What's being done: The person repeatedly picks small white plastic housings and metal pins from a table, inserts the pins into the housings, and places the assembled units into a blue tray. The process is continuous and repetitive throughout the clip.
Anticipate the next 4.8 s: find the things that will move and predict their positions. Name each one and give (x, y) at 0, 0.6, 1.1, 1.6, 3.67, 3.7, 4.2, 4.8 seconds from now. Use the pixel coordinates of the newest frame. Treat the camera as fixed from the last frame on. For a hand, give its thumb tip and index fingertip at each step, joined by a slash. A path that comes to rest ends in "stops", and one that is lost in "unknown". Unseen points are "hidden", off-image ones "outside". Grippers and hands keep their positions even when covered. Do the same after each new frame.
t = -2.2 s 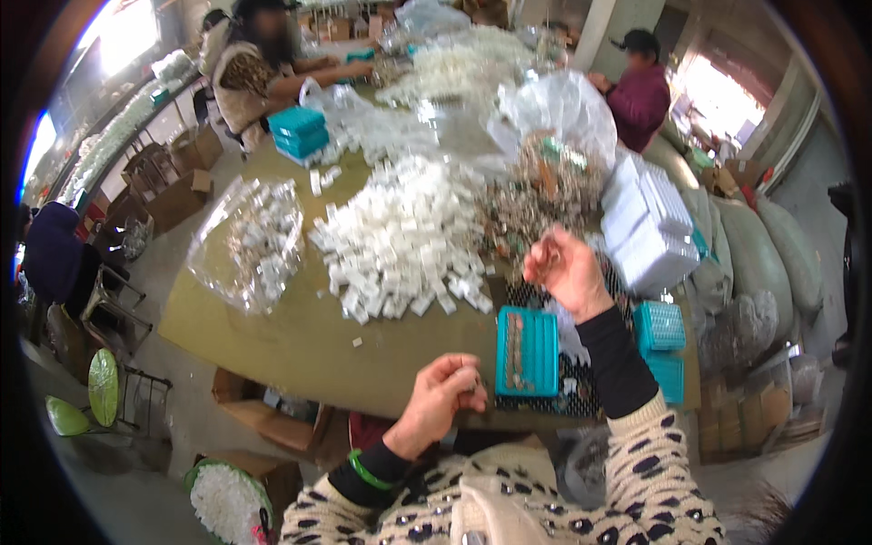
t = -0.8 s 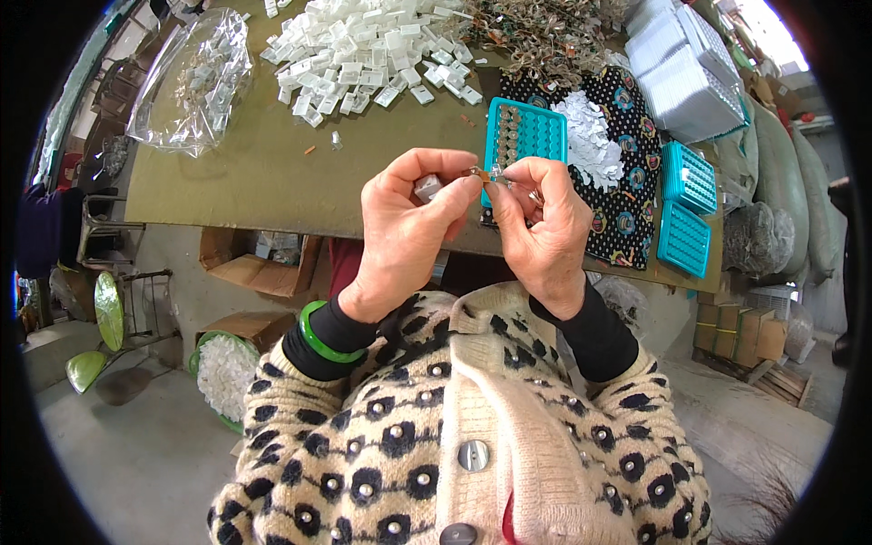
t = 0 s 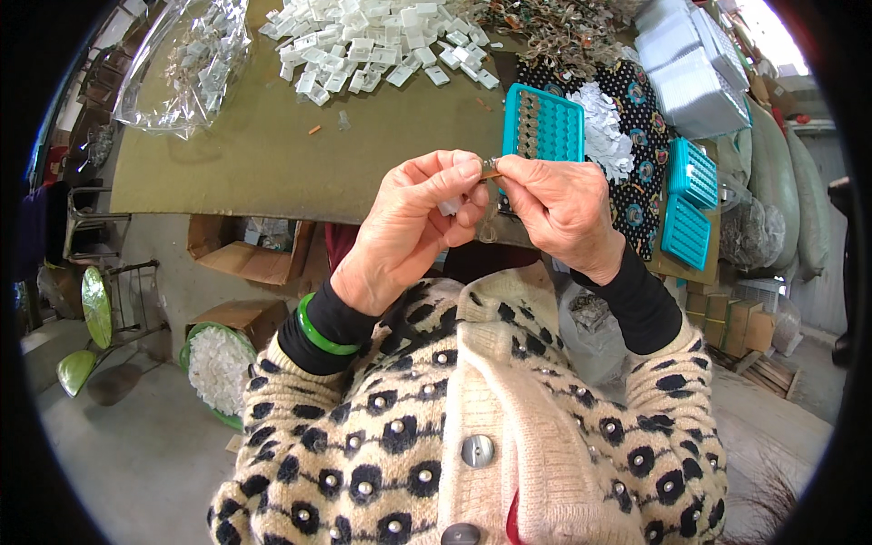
small circuit with bundled wire: (489, 172) (466, 183) (519, 172) (528, 172) (478, 153) (478, 152) (489, 150) (461, 169)
white hinged plastic housing: hidden hidden hidden hidden (460, 127) (460, 126) (459, 135) (440, 141)
closed white plastic housing: (450, 204) hidden hidden hidden (431, 159) (431, 158) (440, 182) (410, 173)
left hand: (467, 163)/(473, 168) (450, 179)/(461, 183) (443, 80)/(451, 64) (444, 52)/(451, 37) (468, 152)/(459, 139) (468, 152)/(458, 138) (460, 147)/(454, 143) (443, 155)/(419, 123)
right hand: (506, 180)/(500, 166) (505, 192)/(507, 189) (527, 182)/(524, 170) (536, 182)/(532, 172) (496, 168)/(491, 148) (496, 167)/(491, 147) (492, 160)/(500, 152) (469, 181)/(475, 184)

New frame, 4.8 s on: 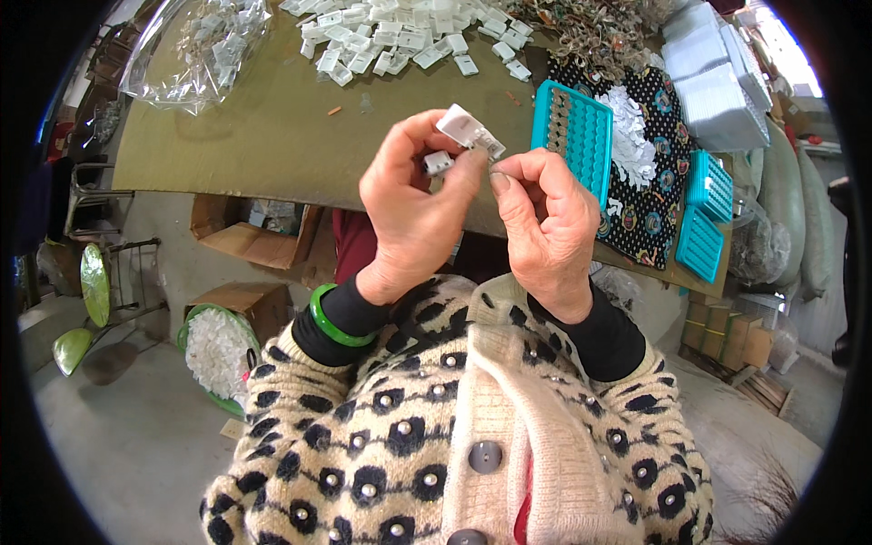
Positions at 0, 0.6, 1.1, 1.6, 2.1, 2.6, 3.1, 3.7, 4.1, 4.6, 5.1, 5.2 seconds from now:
small circuit with bundled wire: (492, 163) (485, 164) (487, 166) (489, 168) (506, 236) (487, 222) (498, 213) (497, 211) (503, 221) (510, 234) (508, 242) (504, 237)
white hinged plastic housing: (471, 132) (451, 131) (479, 155) (463, 134) (490, 158) (483, 158) (502, 137) (513, 136) (522, 142) (531, 149) (496, 167) (496, 157)
closed white plastic housing: (437, 163) (425, 161) (446, 182) (451, 178) (456, 173) (460, 169) (469, 157) (473, 159) (481, 168) (487, 177) (475, 198) (471, 191)
left hand: (474, 147)/(451, 111) (459, 147)/(444, 115) (474, 154)/(459, 133) (465, 147)/(459, 125) (482, 166)/(490, 159) (485, 176)/(490, 158) (496, 157)/(502, 135) (509, 163)/(510, 133) (519, 174)/(520, 146) (526, 181)/(526, 151) (494, 181)/(494, 165) (492, 171)/(493, 157)
right hand: (499, 177)/(505, 180) (497, 181)/(503, 175) (498, 168)/(505, 164) (492, 171)/(494, 176) (583, 118)/(586, 118) (568, 114)/(576, 111) (586, 127)/(580, 114) (581, 130)/(581, 122) (535, 161)/(539, 145) (544, 177)/(548, 169) (569, 97)/(560, 84) (567, 100)/(555, 84)

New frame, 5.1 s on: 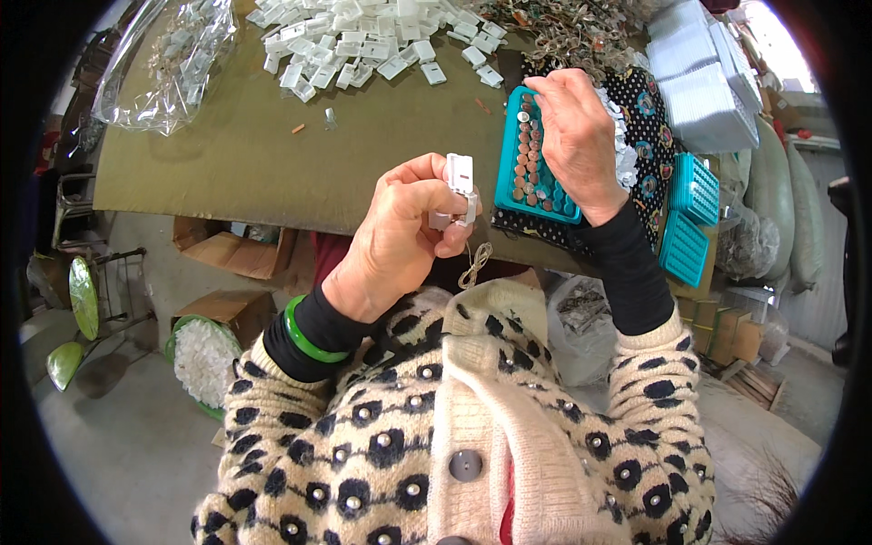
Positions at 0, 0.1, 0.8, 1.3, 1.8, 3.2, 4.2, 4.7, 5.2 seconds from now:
small circuit with bundled wire: (476, 263) (471, 257) (492, 230) (495, 237) (506, 244) (489, 257) (468, 242) (456, 252) (463, 256)
white hinged plastic housing: (462, 185) (462, 175) (470, 148) (484, 153) (501, 159) (474, 168) (485, 153) (496, 159) (482, 172)
closed white plastic housing: (440, 218) (437, 211) (444, 197) (448, 209) hidden (447, 218) (442, 200) (439, 190) (441, 202)
silver button battery: (490, 180) (488, 179) (477, 171) (489, 177) hidden hidden hidden hidden (477, 193)
silver button battery: hidden hidden (503, 152) (492, 169) (502, 177) hidden hidden hidden (478, 184)
left hand: (460, 200)/(460, 183) (458, 189)/(459, 174) (466, 155)/(478, 148) (476, 168)/(487, 151) (491, 182)/(495, 165) (474, 178)/(479, 173) (465, 172)/(474, 155) (477, 189)/(477, 167) (457, 177)/(466, 163)
right hand: (544, 103)/(533, 91) (542, 106)/(529, 90) (515, 156)/(518, 147) (518, 180)/(514, 170) (521, 194)/(519, 180) (521, 178)/(517, 164) (493, 178)/(497, 164) (499, 176)/(495, 136) (499, 155)/(498, 132)

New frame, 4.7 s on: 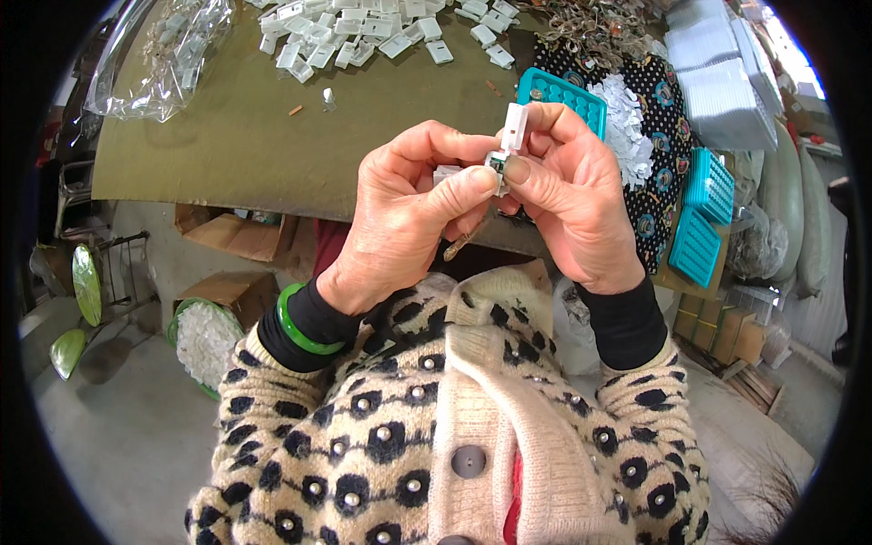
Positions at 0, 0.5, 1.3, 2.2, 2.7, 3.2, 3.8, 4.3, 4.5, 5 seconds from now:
small circuit with bundled wire: (462, 241) (469, 245) (448, 248) (476, 222) (479, 224) (474, 226) (468, 229) hidden hidden hidden
white hinged plastic housing: (508, 143) (492, 156) (470, 179) (466, 168) (477, 173) (495, 193) (493, 193) (485, 195) (477, 192) (460, 157)
closed white plastic housing: (446, 174) (447, 187) (450, 207) (441, 175) hidden hidden hidden (435, 194) (429, 190) (423, 187)
small white pull tab: hidden hidden hidden hidden (592, 207) (543, 195) (513, 194) (496, 192) hidden hidden
left hand: (486, 175)/(487, 151) (465, 161)/(475, 147) (446, 153)/(456, 163) (450, 172)/(450, 147) (455, 169)/(473, 142) (477, 181)/(496, 159) (470, 180)/(491, 163) (470, 185)/(483, 171) (465, 182)/(474, 167) (442, 147)/(455, 136)
right hand: (511, 161)/(507, 119) (511, 139)/(510, 114) (447, 182)/(455, 139) (566, 210)/(578, 185) (605, 213)/(611, 206) (551, 200)/(558, 196) (517, 191)/(526, 189) (511, 194)/(512, 191) (503, 188)/(501, 182) (547, 40)/(555, 49)

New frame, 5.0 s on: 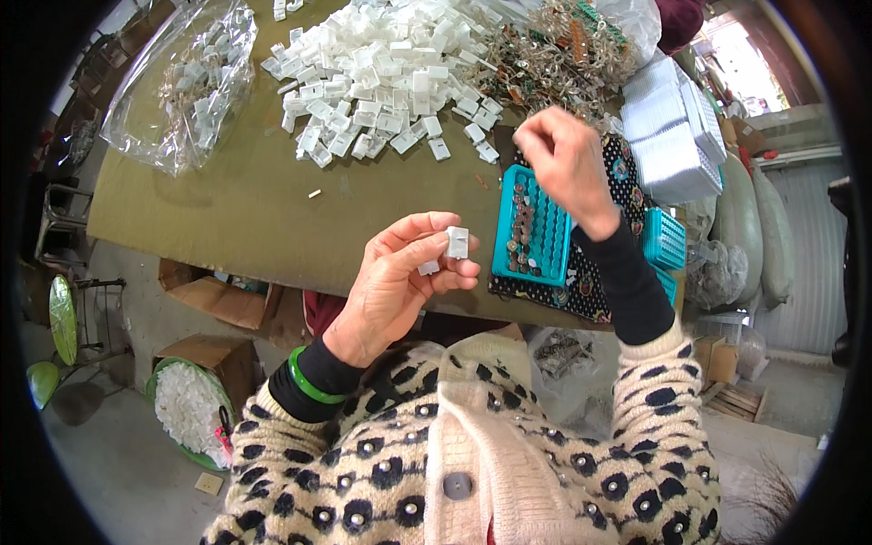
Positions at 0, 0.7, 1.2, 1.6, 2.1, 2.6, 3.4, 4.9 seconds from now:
small circuit with bundled wire: hidden (456, 299) (474, 296) hidden hidden hidden hidden hidden
white hinged plastic housing: (458, 243) (447, 245) (449, 245) (429, 242) (432, 280) (435, 308) (456, 307) hidden
small circuit with bundled wire: hidden hidden (549, 161) (457, 198) (462, 245) (479, 273) (487, 290) (518, 258)
left hand: (444, 235)/(453, 224) (438, 223)/(454, 219) (443, 218)/(462, 213) (432, 205)/(441, 205) (444, 238)/(447, 246) (453, 269)/(453, 279) (471, 264)/(466, 274) (465, 143)/(466, 124)
right hand: (524, 137)/(530, 143) (540, 97)/(542, 103) (541, 112)/(534, 120) (477, 202)/(474, 205) (476, 251)/(478, 247) (498, 272)/(502, 265) (498, 296)/(508, 288) (530, 268)/(519, 260)

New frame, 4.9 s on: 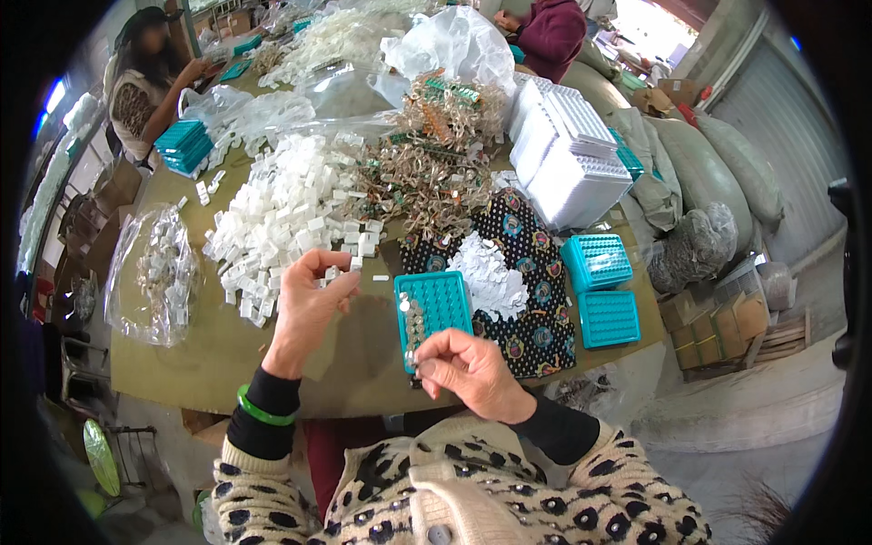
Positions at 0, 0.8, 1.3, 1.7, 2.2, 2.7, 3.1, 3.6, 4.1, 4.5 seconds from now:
white hinged plastic housing: hidden (341, 371) (334, 373) (336, 377) (344, 392) (329, 375) (337, 378) (345, 381) (348, 373) (348, 366)
small circuit with bundled wire: (411, 361) (374, 359) (364, 362) (375, 366) (381, 367) (377, 371) (379, 407) (384, 409) (386, 398) (369, 397)
white hinged plastic housing: (331, 275) (357, 348) (345, 350) (351, 351) (350, 352) (348, 350) (350, 368) (358, 368) (362, 361) (365, 345)
left hand: (352, 278)/(350, 260) (361, 373)/(351, 345) (358, 372)/(348, 357) (360, 367)/(345, 360) (347, 360)/(353, 350) (348, 362)/(339, 338) (341, 379)/(349, 364) (362, 382)/(357, 369) (368, 376)/(362, 363) (363, 365)/(363, 341)
right hand: (423, 366)/(416, 361) (384, 358)/(386, 360) (378, 372)/(377, 366) (382, 368)/(379, 365) (378, 365)/(382, 366) (380, 375)/(378, 385) (409, 348)/(411, 340) (415, 288)/(421, 288) (427, 296)/(418, 292) (426, 296)/(429, 294)

